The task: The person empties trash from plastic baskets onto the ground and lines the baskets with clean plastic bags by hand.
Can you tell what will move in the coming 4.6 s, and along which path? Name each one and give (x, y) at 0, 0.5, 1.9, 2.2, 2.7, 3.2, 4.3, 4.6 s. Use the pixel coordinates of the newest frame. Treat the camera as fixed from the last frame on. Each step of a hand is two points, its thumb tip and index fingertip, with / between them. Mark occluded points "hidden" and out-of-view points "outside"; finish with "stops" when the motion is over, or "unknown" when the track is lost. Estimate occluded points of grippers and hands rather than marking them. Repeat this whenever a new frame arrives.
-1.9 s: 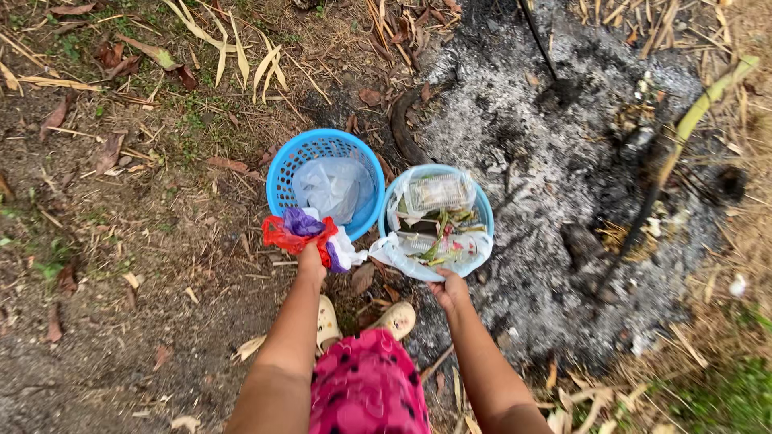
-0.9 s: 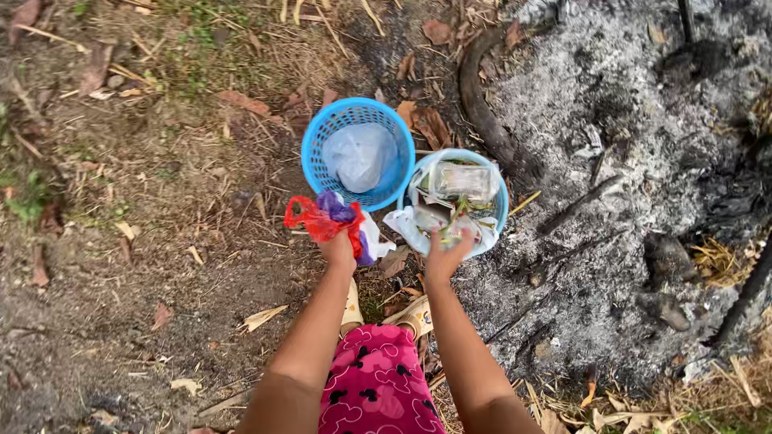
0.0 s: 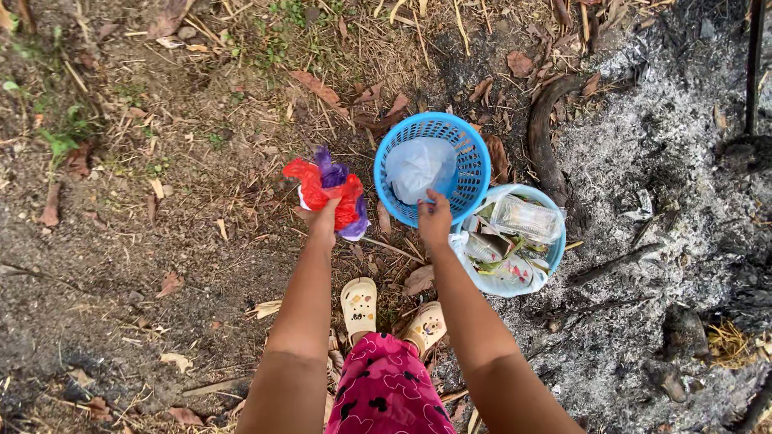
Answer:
bunch of red, purple and white bags: (328, 195) (335, 187) (311, 170) stops
empty translucent plastic bag: (420, 169) (415, 173) (420, 182) (423, 176) (424, 184) (351, 144) (290, 146) (290, 146)
small knotted white trash bag: hidden hidden (469, 196) (451, 217) (398, 251) (405, 223) (496, 277) (486, 295)
left hand: (340, 193)/(297, 208) (331, 200)/(299, 198) (389, 203)/(398, 170) (384, 203)/(393, 169) (398, 215)/(402, 189) (294, 199)/(266, 171) (431, 250)/(425, 236) (439, 250)/(421, 223)
right hand: (420, 201)/(429, 191) (408, 201)/(410, 187) (512, 218)/(515, 216) (502, 229)/(502, 224) (407, 227)/(394, 216) (434, 230)/(426, 179) (542, 308)/(558, 288) (539, 332)/(544, 303)

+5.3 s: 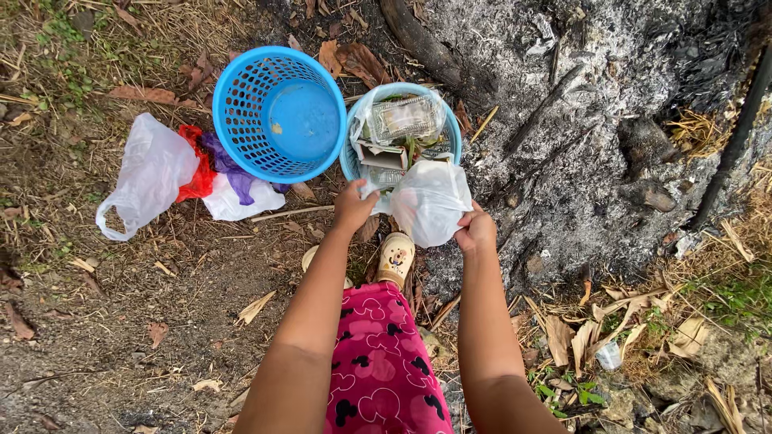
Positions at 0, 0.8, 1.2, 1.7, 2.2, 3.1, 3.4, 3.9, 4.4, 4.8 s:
small knotted white trash bag: (431, 201) (569, 147) (579, 115) stops
white trash bag with long handles: (381, 189) (510, 266) (507, 243) (502, 241) (495, 239) (483, 227) (503, 244) (474, 187) (438, 189) (487, 222)
clear plastic clamshell container: (405, 118) (405, 118) (405, 118) (405, 118) (409, 148) (400, 194) (403, 192) (396, 190) (390, 189) hidden
clear plastic container: hidden hidden (412, 117) (412, 117) (412, 117) (412, 117) (412, 117) (402, 115) (411, 153) (395, 190)
left hand: (376, 192)/(360, 178) (392, 204)/(391, 199) (401, 205)/(400, 189) (402, 213)/(396, 188) (383, 217)/(382, 188) (392, 216)/(388, 177) (373, 215)/(374, 186) (372, 206)/(372, 175) (364, 199)/(358, 166) (386, 209)/(383, 172)
right hand: (462, 220)/(460, 194) (598, 202)/(620, 179) (459, 201)/(479, 187) (452, 203)/(460, 206) (438, 169)/(457, 155) (405, 205)/(415, 190) (439, 196)/(475, 178) (414, 127)/(446, 97) (437, 165)/(450, 158) (392, 211)/(406, 186)

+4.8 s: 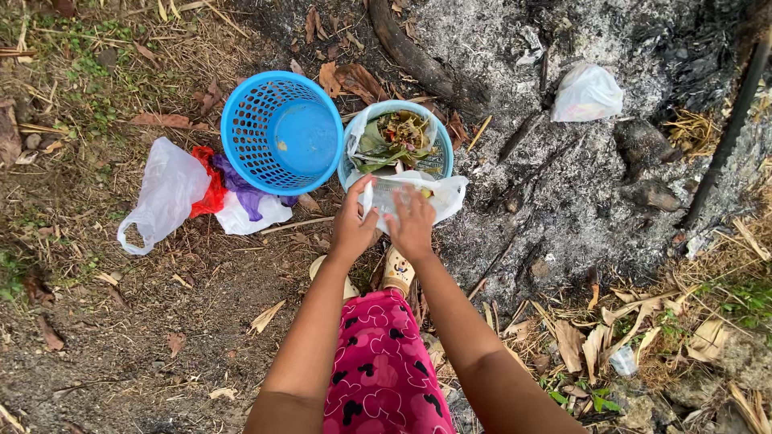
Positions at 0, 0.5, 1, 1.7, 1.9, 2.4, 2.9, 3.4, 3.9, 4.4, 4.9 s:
white trash bag with long handles: (413, 199) (395, 207) (401, 227) (401, 249) (399, 247) (406, 254) (427, 221) (458, 227) (557, 176) (574, 159) (574, 159)
left hand: (376, 212)/(370, 176) (338, 214)/(331, 212) (424, 265)/(423, 245) (441, 285)/(432, 275) (438, 276)/(430, 266) (428, 246)/(423, 256) (410, 218)/(394, 224) (504, 274)/(499, 269) (424, 218)/(420, 206) (357, 178)/(346, 162) (358, 175)/(341, 154)
right hand: (388, 216)/(399, 190) (446, 217)/(456, 222) (448, 247)/(444, 236) (443, 265)/(446, 258) (431, 285)/(428, 274) (441, 304)/(445, 291) (483, 299)/(480, 299) (487, 274)/(497, 251) (603, 208)/(630, 201) (418, 195)/(417, 181) (415, 170)/(419, 160)

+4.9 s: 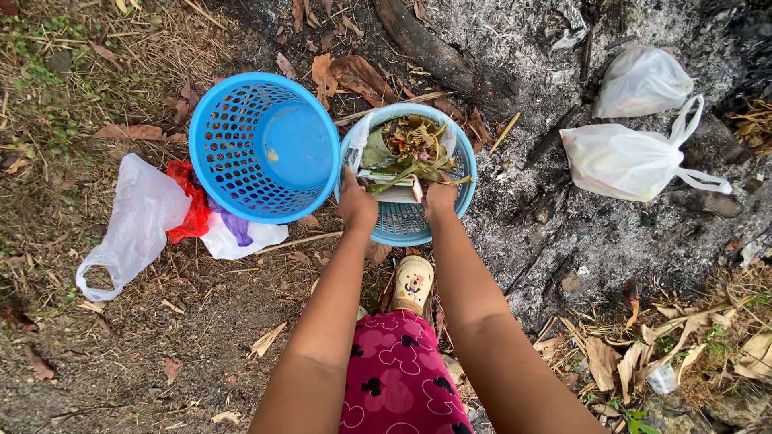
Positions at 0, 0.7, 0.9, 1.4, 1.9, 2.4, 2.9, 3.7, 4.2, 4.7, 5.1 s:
pale blue plastic basket: (405, 175) (405, 175) (405, 175) (405, 175) (405, 175) (405, 175) (415, 187) (610, 158) (664, 173) (541, 180) (542, 210)
translucent bag of food scraps: (402, 152) (417, 169) (417, 181) (426, 199) (418, 222) (441, 224) (496, 233) (452, 264) (464, 250) (449, 230) (450, 241)
left hand: (363, 191)/(342, 167) (381, 202)/(363, 200) (382, 211)/(363, 196) (358, 222)/(354, 224) (374, 248)/(351, 253) (409, 254)/(399, 223) (416, 289)/(406, 237) (404, 290)/(402, 257) (459, 242)/(447, 207) (467, 217)/(460, 189) (456, 213)/(450, 186)
right hand: (429, 180)/(433, 167) (461, 194)/(460, 185) (474, 197)/(476, 203) (486, 219)/(501, 210) (501, 231)/(505, 227) (492, 241)/(493, 226) (435, 230)/(434, 229) (568, 247)/(604, 244) (578, 299)/(660, 315) (527, 308)/(587, 304) (551, 333)/(611, 334)

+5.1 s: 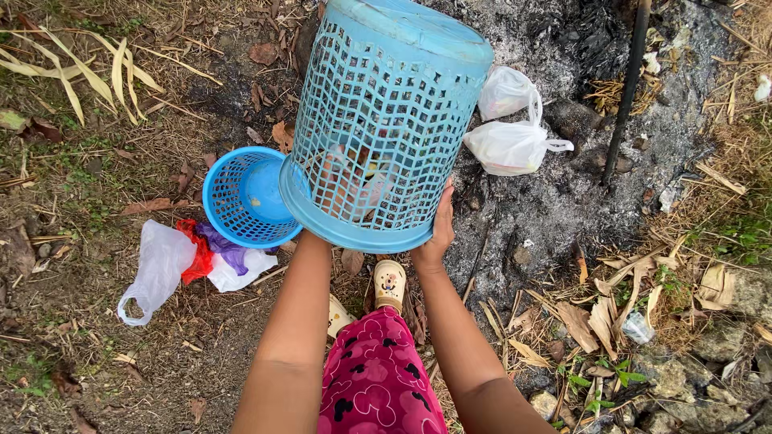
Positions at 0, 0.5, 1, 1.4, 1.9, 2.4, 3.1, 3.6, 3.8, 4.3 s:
pale blue plastic basket: (386, 124) (438, 87) (427, 147) (364, 188) stops
translucent bag of food scraps: (362, 183) (347, 167) (341, 165) (354, 162) (364, 196) (375, 198) (381, 242) (398, 238) (390, 239) (388, 246)
left hand: (359, 162)/(354, 149) (340, 175)/(333, 163) (312, 184)/(307, 158) (327, 191)/(322, 171) (337, 213)/(331, 202) (353, 221)/(345, 214) (379, 219)/(383, 203) (388, 248)/(386, 219) (390, 238)/(393, 228) (387, 242)/(374, 237)
right hand: (424, 203)/(450, 184) (459, 179)/(482, 160) (450, 191)/(461, 181) (411, 208)/(415, 202) (424, 191)/(427, 187) (408, 209)/(416, 202) (394, 233)/(392, 226) (395, 227)/(405, 224) (396, 229)/(396, 226) (398, 237)/(392, 228)

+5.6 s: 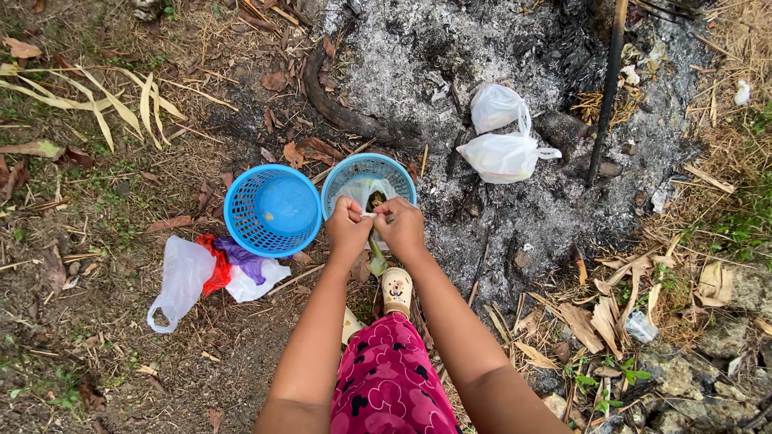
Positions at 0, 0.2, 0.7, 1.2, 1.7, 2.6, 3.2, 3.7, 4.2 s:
translucent bag of food scraps: (368, 211) (376, 208) (387, 207) (425, 171) (496, 136) (548, 26) (463, 0) stops
left hand: (370, 217)/(359, 213) (375, 219)/(366, 209) (380, 226)/(386, 196) (430, 201)/(437, 196) (476, 153)/(482, 127) (446, 149)/(445, 131) (393, 174)/(389, 155) (287, 212)/(268, 190) (194, 245)/(180, 233)
right hand: (380, 215)/(379, 211) (392, 212)/(389, 208) (403, 212)/(402, 207) (433, 215)/(440, 192) (506, 144)/(508, 145) (524, 103)/(525, 99) (442, 154)/(441, 152) (330, 188)/(329, 185) (245, 204)/(243, 203)

